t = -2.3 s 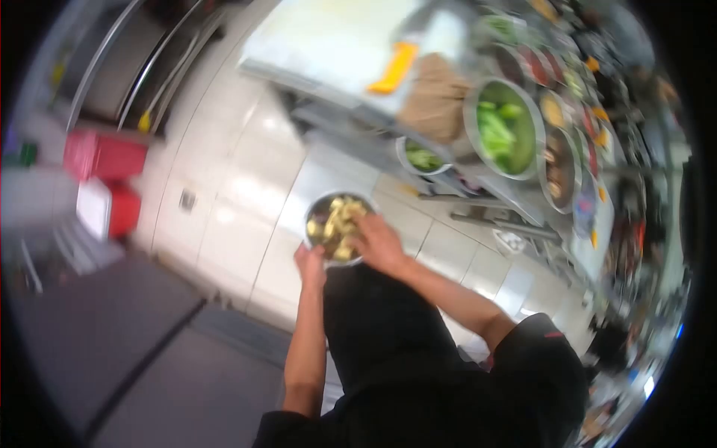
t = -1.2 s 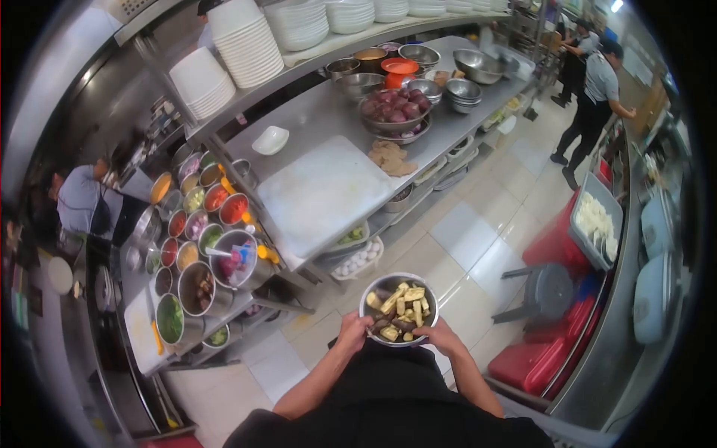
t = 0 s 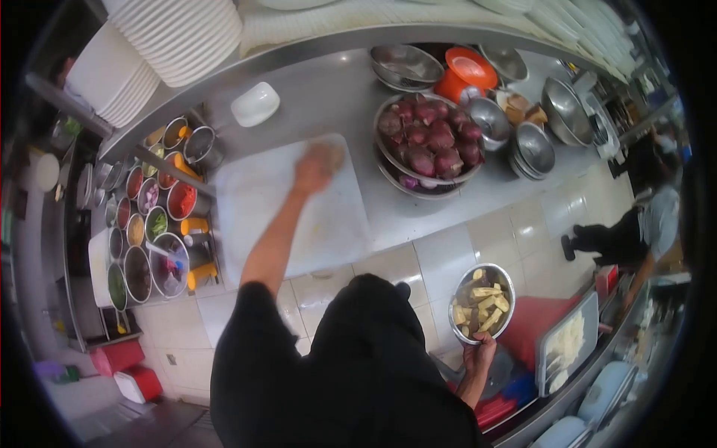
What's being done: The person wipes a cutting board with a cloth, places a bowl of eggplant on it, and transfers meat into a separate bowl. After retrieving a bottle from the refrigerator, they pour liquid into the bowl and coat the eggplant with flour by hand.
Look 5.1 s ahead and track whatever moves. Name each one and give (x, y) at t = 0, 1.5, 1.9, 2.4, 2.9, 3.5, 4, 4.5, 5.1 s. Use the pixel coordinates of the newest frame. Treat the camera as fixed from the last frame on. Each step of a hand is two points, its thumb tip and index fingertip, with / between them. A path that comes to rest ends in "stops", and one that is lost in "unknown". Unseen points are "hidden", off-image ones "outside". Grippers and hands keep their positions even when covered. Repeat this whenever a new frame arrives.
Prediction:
steel bowl of eggplant pieces: (482, 304) (482, 279) (488, 286) (490, 268) (550, 262) (593, 197) (607, 182) (606, 171) (539, 237)
brown cloth: (327, 157) (380, 262) (422, 233) (385, 197) (408, 208) stops
large steel mixing bowl: (567, 112) (567, 112) (567, 112) (567, 112) (567, 112) (567, 112) (580, 119) (604, 161) (477, 392)
left hand: (327, 166)/(327, 152) (378, 238)/(380, 224) (415, 257)/(424, 244) (411, 196)/(392, 169) (541, 248)/(535, 246) (588, 168)/(579, 174) (584, 139)/(580, 138) (605, 210)/(603, 206) (502, 387)/(498, 383)
right hand: (478, 335)/(478, 317) (477, 309)/(474, 297) (482, 314)/(480, 302) (488, 296)/(486, 283) (556, 285)/(552, 273) (604, 212)/(598, 206) (615, 194)/(610, 188) (617, 182)/(611, 173) (561, 236)/(546, 233)

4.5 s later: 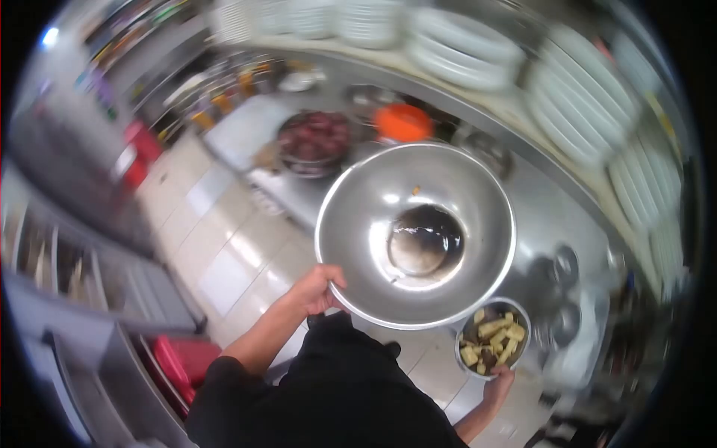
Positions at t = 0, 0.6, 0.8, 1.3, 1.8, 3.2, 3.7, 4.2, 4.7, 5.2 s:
steel bowl of eggplant pieces: (493, 338) (264, 207) (226, 185) (161, 144) (146, 121) (144, 71) (140, 62) (142, 59) (142, 61) (135, 78)
large steel mixing bowl: (416, 235) (153, 231) (129, 217) (111, 214) (108, 175) (114, 89) (116, 71) (137, 80) (136, 71) hidden
left hand: (340, 279)/(349, 278) (151, 273)/(156, 271) (130, 251)/(135, 248) (113, 232)/(117, 234) (108, 185)/(112, 186) (110, 97)/(114, 98) (113, 78)/(116, 78) (133, 83)/(135, 84) (141, 62)/(143, 63) (143, 74)/(144, 75)
right hand: (496, 370)/(501, 353) (269, 226)/(270, 218) (232, 196)/(237, 190) (169, 141)/(170, 142) (148, 119)/(149, 120) (142, 71)/(146, 72) (140, 62)/(142, 63) (139, 61)/(142, 62) (137, 65)/(140, 66) (128, 83)/(132, 84)

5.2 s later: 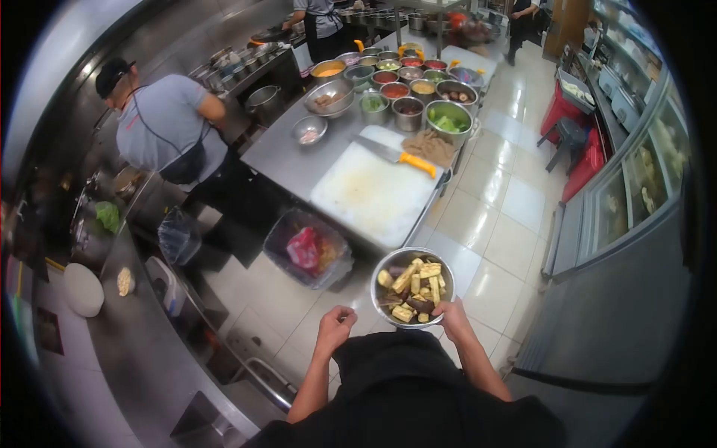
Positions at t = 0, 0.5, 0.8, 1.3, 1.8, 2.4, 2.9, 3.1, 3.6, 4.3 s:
steel bowl of eggplant pieces: (413, 288) (439, 213) (450, 157) (523, 121) (515, 69) (474, 46) stops
steel colander: (329, 97) (329, 97) (329, 97) (329, 87) (339, 65) (446, 46) (468, 35) (478, 36) (484, 37) (472, 25)
fried meat pieces: (327, 100) (327, 100) (327, 100) (328, 91) (337, 70) (444, 49) (466, 41) (476, 43) (482, 42) (477, 30)
small steel bowl: hidden hidden hidden hidden (487, 20) (487, 20) (487, 20) (488, 16) (476, 9) (481, 34)
left hand: (352, 314)/(352, 312) (368, 224)/(368, 225) (369, 156)/(369, 159) (328, 88)/(329, 95) (346, 70)/(345, 71) (445, 33)/(438, 34) (478, 25)/(471, 26) (490, 28)/(486, 29) (499, 32)/(493, 33) (487, 25)/(491, 26)
right hand: (435, 311)/(430, 297) (461, 227)/(454, 220) (470, 162)/(462, 157) (534, 130)/(528, 129) (527, 72)/(526, 73) (484, 44)/(483, 47) (480, 15)/(484, 19) (481, 21)/(482, 21) (484, 7)/(487, 6) (480, 27)/(484, 31)

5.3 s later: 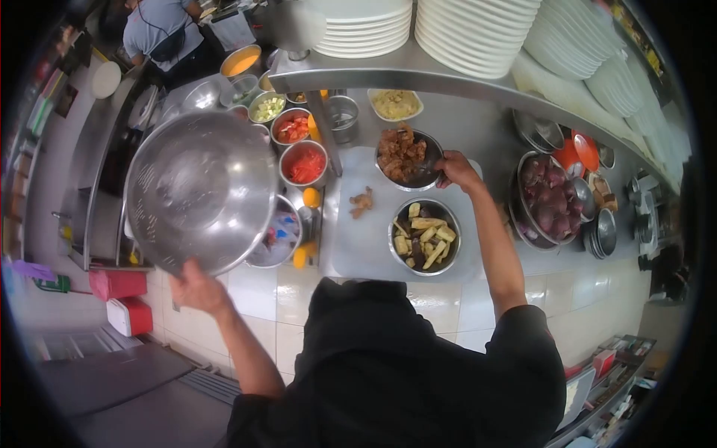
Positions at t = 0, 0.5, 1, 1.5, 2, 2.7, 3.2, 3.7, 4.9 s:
steel colander: (202, 193) (157, 223) (163, 111) (193, 95) stops
fried meat pieces: (401, 153) (411, 157) (411, 157) (411, 157) (411, 157) (411, 157) (411, 157) (436, 135) hidden
small steel bowl: (410, 159) (411, 158) (411, 158) (411, 158) (411, 158) (411, 158) (411, 158) (437, 137) (460, 124)
steel bowl of onion rings: (169, 112) (169, 112) (169, 112) (169, 112) (166, 111) (139, 170) (332, 199) (354, 188) (360, 183)
left hand: (189, 256)/(186, 250) (158, 270)/(153, 271) (154, 137)/(153, 138) (157, 114)/(159, 120) (166, 120)/(166, 116) (121, 190)/(127, 192) (309, 225)/(310, 223) (344, 208)/(345, 208) (370, 221)/(366, 221)
right hand: (435, 165)/(433, 167) (407, 152)/(411, 136) (336, 200)/(343, 189) (406, 160)/(414, 153) (380, 134)/(394, 127) (401, 118)/(404, 106) (448, 157)/(445, 148) (455, 147)/(450, 153) (311, 165)/(305, 157)

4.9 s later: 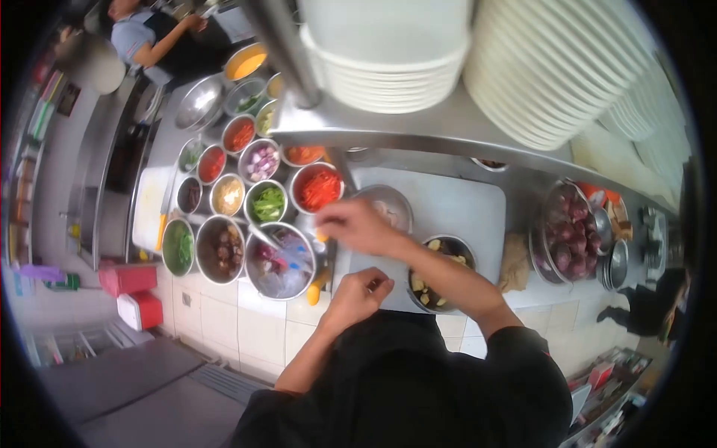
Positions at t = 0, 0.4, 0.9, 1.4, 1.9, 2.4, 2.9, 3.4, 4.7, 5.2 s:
white square dish of yellow food: hidden hidden (423, 125) (567, 290) (586, 353) (626, 299) (645, 308) (619, 372) (594, 416) hidden
left hand: (391, 281)/(386, 277) (399, 139)/(399, 138) (405, 129)/(406, 122) (529, 296)/(529, 287) (563, 350)/(564, 340) (611, 294)/(606, 288) (614, 292)/(609, 287) (613, 309)/(609, 307) (555, 336)/(553, 332) (519, 353)/(514, 353)
right hand: (331, 223)/(324, 212) (504, 231)/(505, 216) (489, 360)/(495, 357) (544, 377)/(545, 368) (566, 371)/(566, 356) (609, 318)/(608, 308) (629, 312)/(629, 307) (605, 374)/(605, 371) (593, 403)/(591, 402) (586, 334)/(588, 329)

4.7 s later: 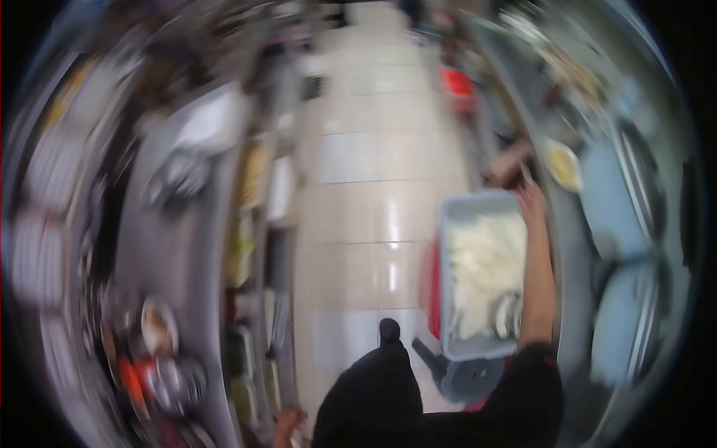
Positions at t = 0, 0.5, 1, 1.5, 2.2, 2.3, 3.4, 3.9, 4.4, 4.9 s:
left hand: (305, 416)/(303, 413) outside outside outside outside stops
right hand: (528, 182)/(525, 179) (267, 437)/(262, 431) outside outside outside outside outside outside outside outside

